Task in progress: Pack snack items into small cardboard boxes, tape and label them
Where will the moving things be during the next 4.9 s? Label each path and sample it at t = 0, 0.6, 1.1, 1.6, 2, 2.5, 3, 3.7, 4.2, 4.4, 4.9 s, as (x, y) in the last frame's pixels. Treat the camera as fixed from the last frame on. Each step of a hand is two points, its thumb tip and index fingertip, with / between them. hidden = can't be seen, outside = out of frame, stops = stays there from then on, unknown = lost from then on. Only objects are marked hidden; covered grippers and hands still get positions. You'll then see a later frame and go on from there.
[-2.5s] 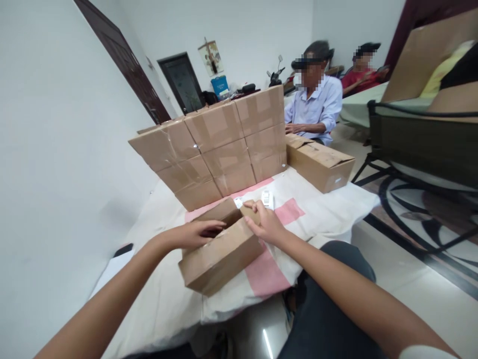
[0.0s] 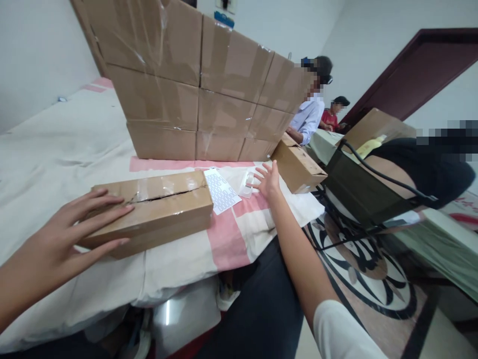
left hand: (118, 232)/(128, 206) (247, 206)/(252, 187) (259, 192)/(259, 184) (247, 183)/(250, 177) (246, 183)/(251, 180) (249, 183)/(252, 179) (255, 198)/(254, 177) (250, 195)/(247, 171) stops
right hand: (275, 160)/(262, 163) (269, 162)/(264, 165) (263, 182)/(266, 180) (265, 186)/(266, 186) (257, 185)/(256, 188) (252, 181)/(251, 188) (250, 181)/(250, 184) (251, 184)/(255, 195) (255, 189)/(258, 197) (255, 193)/(257, 200) (253, 198)/(254, 204)

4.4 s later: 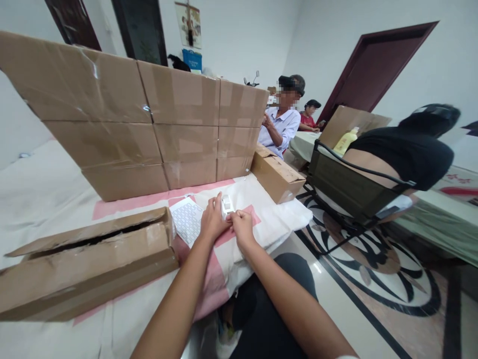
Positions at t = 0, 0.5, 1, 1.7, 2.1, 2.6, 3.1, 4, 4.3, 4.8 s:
small cardboard box with taped flaps: (90, 267) (90, 267) (90, 267) (90, 267) (90, 267) (90, 267) (90, 267) (111, 257) (112, 257) (106, 262)
strip of clear tape: hidden hidden hidden hidden (240, 218) (234, 214) (236, 214) (47, 255) (51, 254) (42, 255)
left hand: (229, 215)/(220, 193) (229, 216)/(221, 194) (228, 216)/(221, 195) (226, 217)/(221, 196) (233, 213)/(225, 195) (235, 211)/(233, 211) (238, 209)/(236, 209) (30, 251)/(30, 262) (54, 261)/(47, 255) (45, 255)/(45, 255)
right hand: (231, 215)/(234, 222) (231, 221)/(233, 227) (231, 219)/(232, 227) (225, 219)/(228, 228) (242, 219)/(246, 230) (236, 217)/(242, 230) (236, 216)/(238, 224) (112, 258)/(122, 226) (110, 261)/(121, 228) (111, 265)/(115, 232)

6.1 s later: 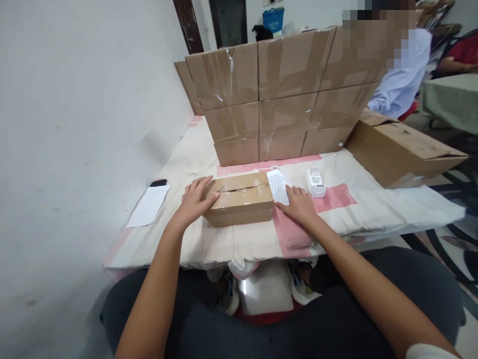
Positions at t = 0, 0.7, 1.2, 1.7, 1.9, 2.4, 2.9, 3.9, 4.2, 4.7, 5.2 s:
sheet of blue-bordered labels: (279, 186) (287, 196) (264, 204) (268, 195) (258, 196) (262, 207) (259, 209) (241, 195) (248, 203) (248, 211) (270, 199)
left hand: (217, 195)/(210, 179) (234, 221)/(232, 218) (262, 240)/(268, 232) (248, 235)/(246, 217) (249, 250)/(248, 244) (265, 251)/(267, 236) (264, 254)/(268, 240) (262, 242)/(261, 228) (265, 246)/(265, 235) (261, 244)/(260, 242) (246, 230)/(248, 230)
right hand: (278, 204)/(288, 188) (302, 215)/(294, 212) (277, 248)/(271, 245) (275, 232)/(272, 238) (274, 235)/(275, 245) (268, 255)/(255, 256) (267, 253)/(267, 258) (273, 234)/(273, 241) (273, 249)/(268, 254) (273, 248)/(269, 251) (308, 203)/(310, 211)

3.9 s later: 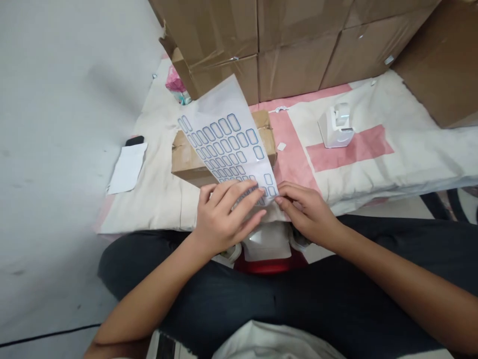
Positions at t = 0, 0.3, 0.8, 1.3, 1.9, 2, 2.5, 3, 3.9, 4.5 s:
small cardboard box with taped flaps: (213, 155) (213, 155) (213, 155) (213, 155) (213, 155) (213, 155) (213, 155) (219, 154) (226, 155) outside
sheet of blue-bordered labels: (230, 147) (240, 158) (241, 169) (273, 152) (300, 149) stops
small label sticker: hidden hidden hidden (248, 189) (260, 199) (262, 200) (271, 208) (279, 180) hidden hidden
left hand: (260, 209)/(260, 192) (265, 214)/(264, 201) (259, 211)/(257, 209) (238, 195)/(240, 196) (245, 197)/(246, 197) (253, 204)/(254, 205) (256, 209)/(259, 208) (190, 158)/(185, 137) (198, 152)/(197, 140) (207, 182)/(197, 162)
right hand: (276, 198)/(275, 207) (275, 217)/(268, 224) (275, 216)/(269, 219) (330, 154)/(333, 165) (309, 158)/(314, 153) (281, 183)/(283, 194) (275, 205)/(282, 212) (280, 183)/(282, 184) (251, 194)/(269, 128) unknown

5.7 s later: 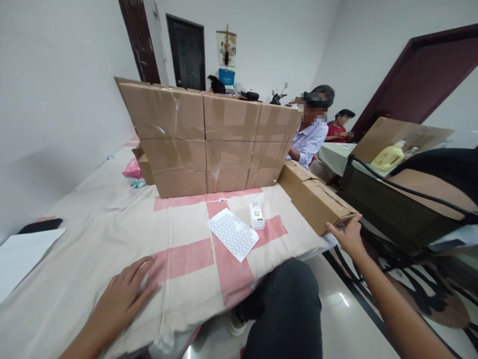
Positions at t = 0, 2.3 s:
small cardboard box with notched flaps: (145, 166) (134, 197)
pink and white soft packs: (134, 172) (119, 165)
left hand: (153, 282)/(156, 260) (134, 176)/(127, 177)
right hand: (324, 223)/(360, 217) (157, 212)/(154, 203)

